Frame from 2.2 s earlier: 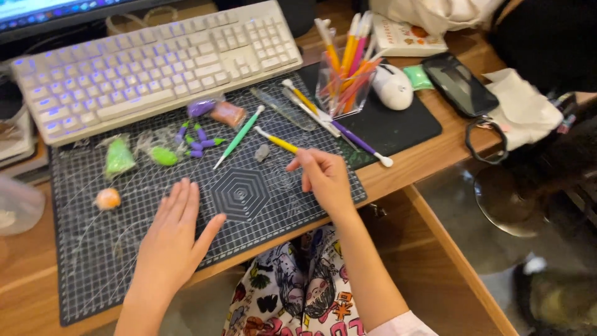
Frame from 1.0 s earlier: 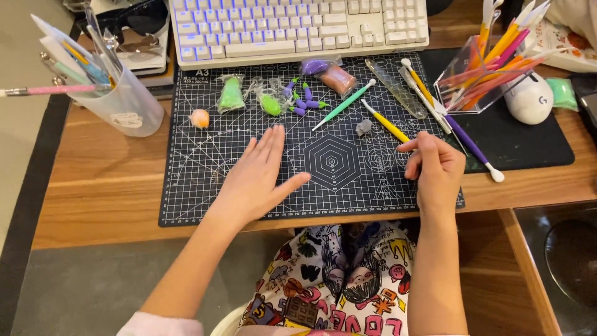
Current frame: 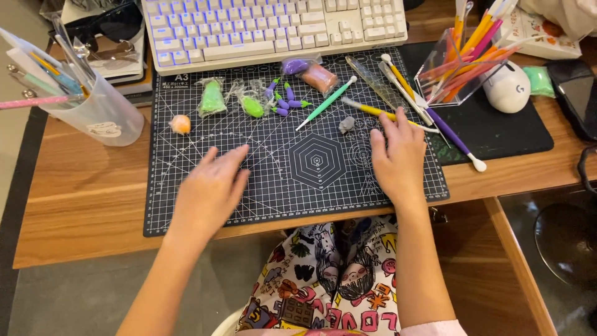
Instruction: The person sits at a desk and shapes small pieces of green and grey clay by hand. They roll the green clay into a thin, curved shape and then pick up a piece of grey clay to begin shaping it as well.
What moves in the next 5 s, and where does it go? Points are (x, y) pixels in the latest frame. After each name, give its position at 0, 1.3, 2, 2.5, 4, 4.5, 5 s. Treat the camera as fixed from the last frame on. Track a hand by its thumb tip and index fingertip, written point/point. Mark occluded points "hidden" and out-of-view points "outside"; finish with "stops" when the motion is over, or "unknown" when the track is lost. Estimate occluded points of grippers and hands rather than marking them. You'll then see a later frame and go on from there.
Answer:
yellow sculpting tool: (388, 116) (412, 109) stops
piece of grey clay: (347, 124) (348, 55) (317, 77) (322, 89) (326, 85) (323, 80) (322, 90)
left hand: (242, 173)/(247, 148) (321, 85)/(322, 54) (324, 83)/(327, 83) (335, 96)/(323, 103) (322, 95)/(317, 87) (323, 91)/(319, 74) (318, 99)/(322, 87)
right hand: (375, 131)/(381, 116) (352, 61)/(339, 51) (335, 72)/(312, 70) (328, 84)/(323, 113) (325, 92)/(332, 87) (330, 86)/(326, 71) (321, 104)/(322, 85)

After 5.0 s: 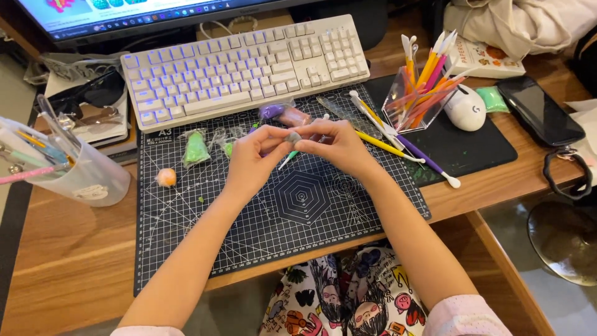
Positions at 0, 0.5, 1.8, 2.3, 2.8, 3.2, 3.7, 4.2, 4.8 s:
left hand: (291, 145)/(294, 133) (302, 153)/(304, 132) (305, 151)/(299, 123) (302, 148)/(298, 125) (304, 154)/(297, 123) (297, 145)/(286, 119) (297, 138)/(294, 132) (280, 129)/(290, 137) (293, 138)/(293, 136)
right hand: (295, 149)/(293, 131) (297, 141)/(301, 138) (297, 142)/(294, 137) (299, 130)/(293, 141) (298, 138)/(296, 139) (301, 132)/(299, 133) (298, 137)/(299, 143) (297, 135)/(297, 140) (287, 158)/(290, 157)

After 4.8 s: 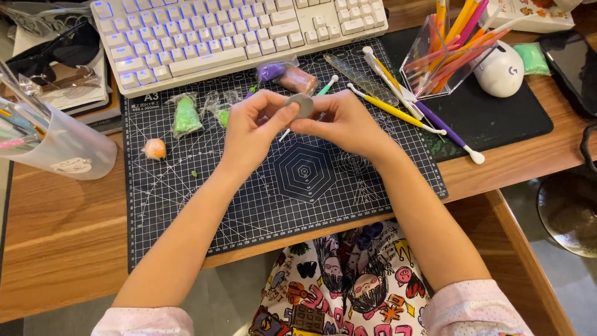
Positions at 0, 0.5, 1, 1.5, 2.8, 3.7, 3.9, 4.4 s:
piece of grey clay: (299, 106) (298, 112) (308, 117) (330, 145) (334, 162) (328, 158) (326, 157) hidden
left hand: (296, 106)/(296, 103) (296, 106)/(297, 104) (300, 113)/(308, 98) (330, 159)/(331, 128) (328, 165)/(328, 134) (347, 198)/(347, 169) (352, 238)/(344, 170) (357, 223)/(357, 160)
right hand: (288, 129)/(292, 129) (291, 136)/(297, 142) (292, 133)/(299, 143) (335, 142)/(341, 161) (348, 160)/(346, 146) (373, 147)/(368, 136) (370, 148)/(363, 141) (418, 181)/(414, 176)

